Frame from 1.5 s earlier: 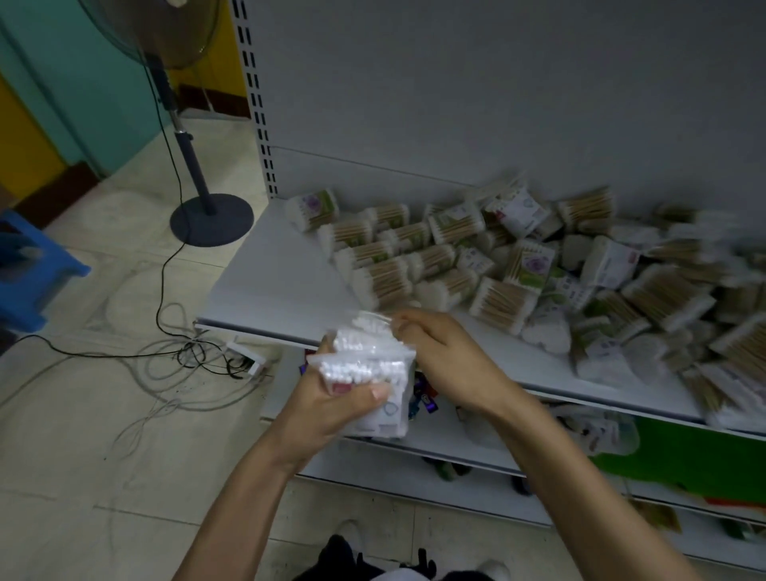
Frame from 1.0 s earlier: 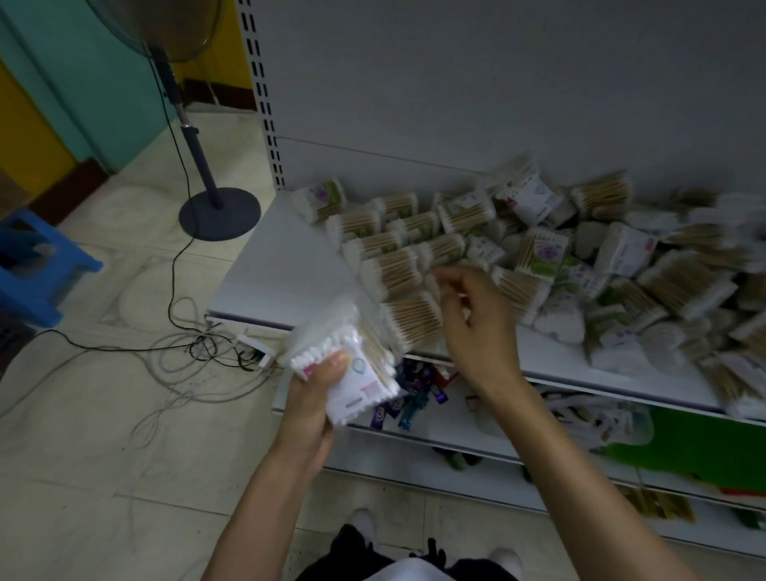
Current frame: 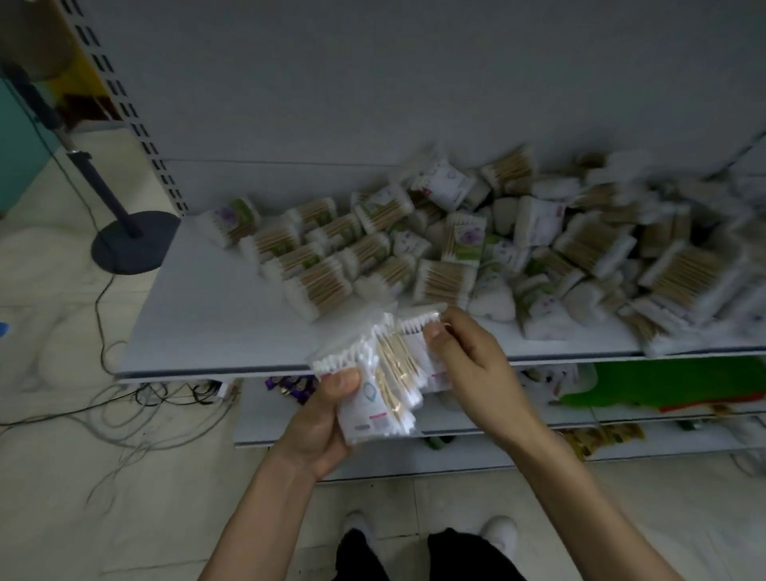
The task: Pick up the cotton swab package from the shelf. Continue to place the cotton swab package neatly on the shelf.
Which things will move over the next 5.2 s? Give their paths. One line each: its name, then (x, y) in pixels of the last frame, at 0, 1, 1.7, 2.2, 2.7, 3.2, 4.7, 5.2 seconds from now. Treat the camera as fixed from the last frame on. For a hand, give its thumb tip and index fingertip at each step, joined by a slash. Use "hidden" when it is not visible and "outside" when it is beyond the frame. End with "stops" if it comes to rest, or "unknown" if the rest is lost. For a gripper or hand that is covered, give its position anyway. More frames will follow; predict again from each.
bunch of cotton swab packs: (369, 383) (309, 308) (592, 340) outside outside outside outside outside
cotton swab pack with pink label: (425, 347) (353, 275) (690, 338) outside hidden hidden outside outside
cotton swab pack with pink label: (443, 182) (436, 176) (709, 329) outside outside outside hidden hidden
left hand: (363, 395)/(396, 356) (288, 303)/(323, 260) (604, 344)/(603, 312) outside outside outside outside outside
right hand: (424, 321)/(422, 345) (434, 185)/(451, 148) (690, 293)/(665, 308) outside outside outside outside outside

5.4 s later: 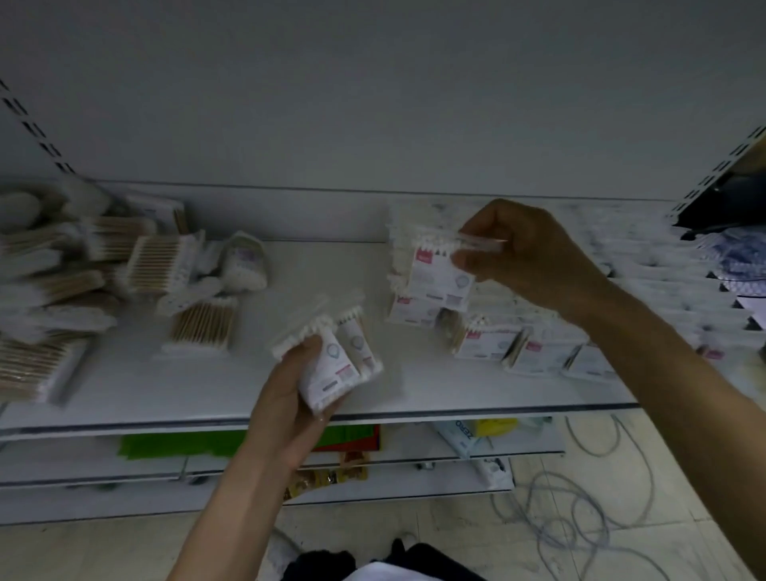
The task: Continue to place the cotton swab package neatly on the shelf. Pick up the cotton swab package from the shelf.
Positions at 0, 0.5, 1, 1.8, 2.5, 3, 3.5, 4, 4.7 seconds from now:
bunch of cotton swab packs: (329, 359) (358, 370) (364, 391) (461, 380) (484, 372) (401, 224) (365, 222) (365, 228) (365, 228)
cotton swab pack with pink label: (440, 273) (422, 318) (437, 343) hidden hidden hidden hidden hidden hidden
cotton swab pack with pink label: (359, 341) (388, 353) (451, 309) (431, 341) stops
left hand: (331, 354)/(345, 321) (373, 367)/(351, 340) (389, 389)/(370, 362) (454, 375)/(367, 290) (436, 353)/(407, 304) (432, 362)/(364, 281) (363, 331)/(355, 329) (360, 344)/(357, 325) (83, 467)/(22, 404)
right hand: (451, 254)/(461, 241) (438, 303)/(444, 299) (473, 279)/(464, 275) (473, 375)/(476, 357) (499, 373)/(502, 350) (420, 211)/(424, 190) (381, 206)/(374, 203) (363, 233)/(375, 218) (144, 398)/(166, 349)

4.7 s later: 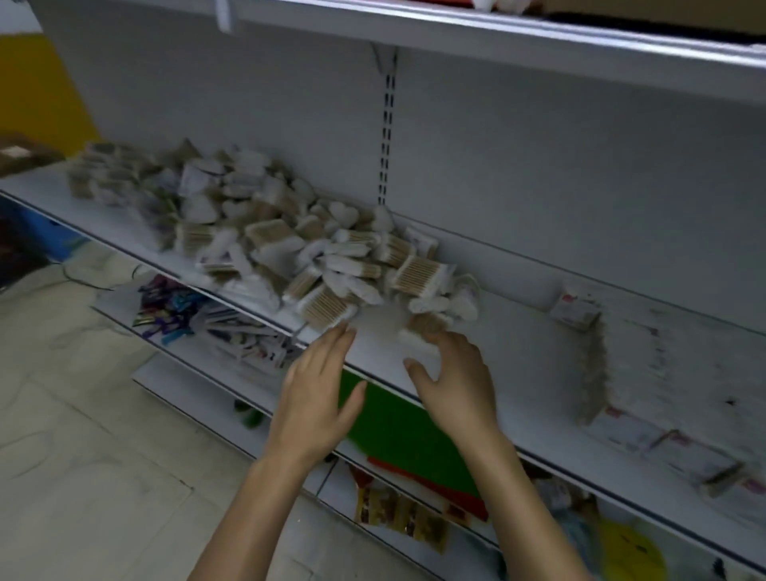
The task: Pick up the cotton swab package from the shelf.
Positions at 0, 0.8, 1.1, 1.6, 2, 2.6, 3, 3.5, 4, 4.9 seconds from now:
bunch of cotton swab packs: (426, 327) (398, 364) (372, 330) (364, 295) (395, 318) (352, 301) (374, 302) (396, 335) (407, 342) (363, 322)
cotton swab pack with pink label: (429, 304) (429, 304) (432, 308) (440, 314) (404, 292) hidden hidden hidden hidden hidden
cotton swab pack with pink label: (419, 276) (419, 276) (419, 276) (419, 276) (419, 276) (419, 266) (428, 275) (400, 285) hidden hidden
cotton swab pack with pink label: hidden hidden hidden (410, 303) (410, 303) (410, 303) (410, 303) (410, 303) (410, 303) (372, 277)
left hand: (367, 380)/(352, 327) (406, 378)/(403, 318) (391, 333)/(384, 317) (377, 301)/(371, 275) (416, 321)/(398, 291) (364, 299)/(362, 280) (381, 299)/(375, 274) (414, 315)/(406, 303) (428, 363)/(412, 322) (359, 321)/(373, 321)
right hand: (409, 356)/(425, 332) (409, 346)/(392, 346) (437, 300)/(467, 279) (465, 300)/(471, 303) (437, 284)/(427, 289) (439, 267)/(429, 265) (456, 282)/(455, 285) (382, 279)/(385, 261) (434, 308)/(419, 309) (395, 266)/(380, 277)

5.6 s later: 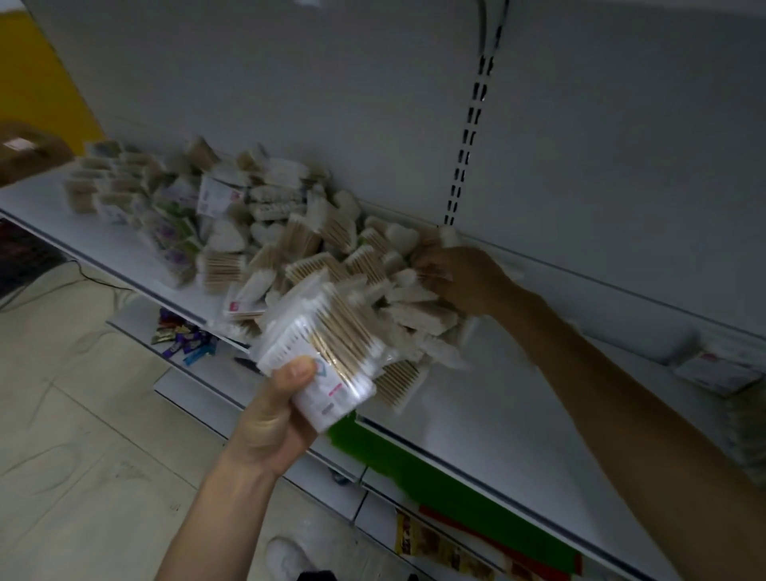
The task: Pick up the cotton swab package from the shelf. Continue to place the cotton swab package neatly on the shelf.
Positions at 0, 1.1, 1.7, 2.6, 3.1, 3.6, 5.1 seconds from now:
bunch of cotton swab packs: (321, 353) (441, 401) (291, 382) (262, 270) (583, 443) (605, 440) (588, 430)
cotton swab pack with pink label: (413, 278) (495, 344) (359, 339) hidden hidden hidden hidden
cotton swab pack with pink label: hidden hidden hidden (371, 257) outside (725, 374) (757, 387)
left hand: (310, 389)/(334, 331) (422, 392)/(456, 344) (262, 404)/(318, 336) (247, 252)/(306, 251) (628, 469)/(602, 422) (587, 409)/(603, 409) (576, 409)/(602, 414)
right hand: (422, 277)/(415, 260) (516, 332)/(507, 329) (360, 320)/(335, 342) (401, 253)/(402, 249) outside (726, 355)/(737, 332) (646, 404)/(630, 389)

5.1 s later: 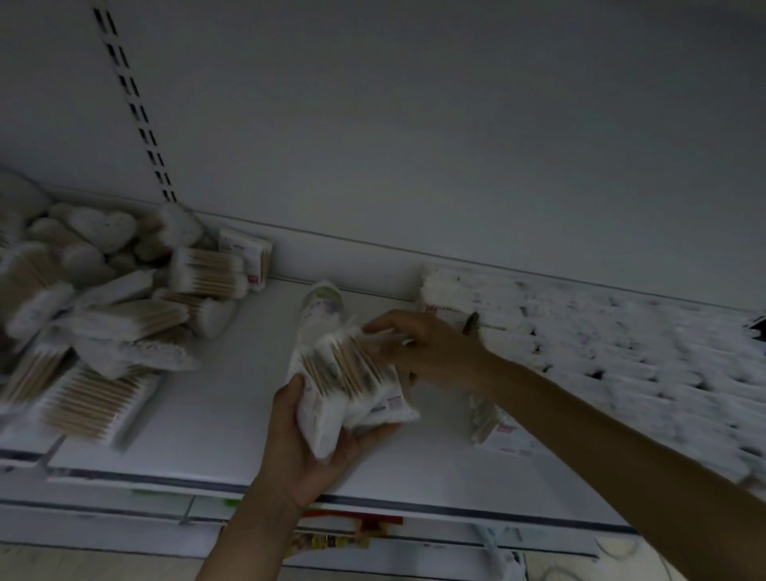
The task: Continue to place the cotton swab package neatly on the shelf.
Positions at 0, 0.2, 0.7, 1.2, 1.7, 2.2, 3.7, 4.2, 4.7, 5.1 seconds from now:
bunch of cotton swab packs: (341, 386) (348, 386) (344, 383) (368, 403) (361, 395) (351, 388) (441, 410) (443, 368) (453, 377) (453, 377)
cotton swab pack with pink label: (389, 401) (405, 386) (437, 324) hidden hidden hidden hidden hidden hidden hidden
cotton swab pack with pink label: hidden hidden hidden (417, 376) (449, 333) (437, 341) hidden hidden hidden hidden
left hand: (320, 370)/(358, 365) (322, 368)/(362, 362) (325, 371)/(356, 346) (355, 412)/(380, 370) (352, 400)/(370, 366) (348, 382)/(362, 352) (434, 415)/(434, 384) (473, 385)/(436, 319) (480, 390)/(448, 322) (481, 383)/(422, 300)
right hand: (369, 346)/(363, 336) (391, 356)/(387, 341) (443, 311)/(446, 304) (403, 342)/(392, 318) (462, 341)/(470, 323) (452, 325)/(447, 304) (449, 415)/(436, 378) (476, 387)/(473, 366) (501, 387)/(521, 358) (496, 400)/(526, 356)

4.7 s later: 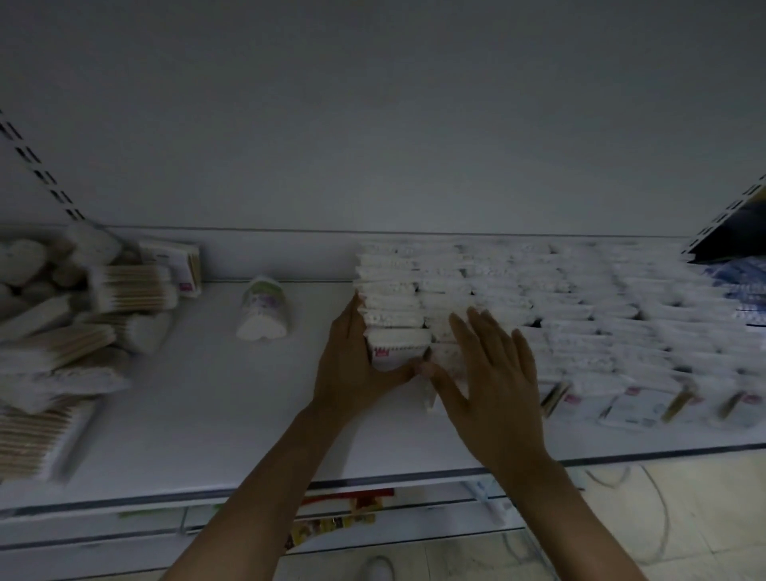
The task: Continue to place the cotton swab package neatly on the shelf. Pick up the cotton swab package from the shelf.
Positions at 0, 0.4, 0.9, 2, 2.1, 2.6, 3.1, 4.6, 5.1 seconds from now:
cotton swab pack with pink label: hidden hidden hidden (4, 331) outside outside outside outside outside
cotton swab pack with pink label: hidden hidden hidden (45, 394) (45, 394) (45, 394) outside outside outside
left hand: (424, 358)/(387, 297) (423, 352)/(359, 280) (257, 405)/(175, 336) outside outside outside outside outside outside
right hand: (435, 353)/(458, 321) (432, 366)/(460, 318) (291, 402)/(310, 340) (31, 344)/(23, 325) outside (123, 430)/(126, 360) outside outside outside

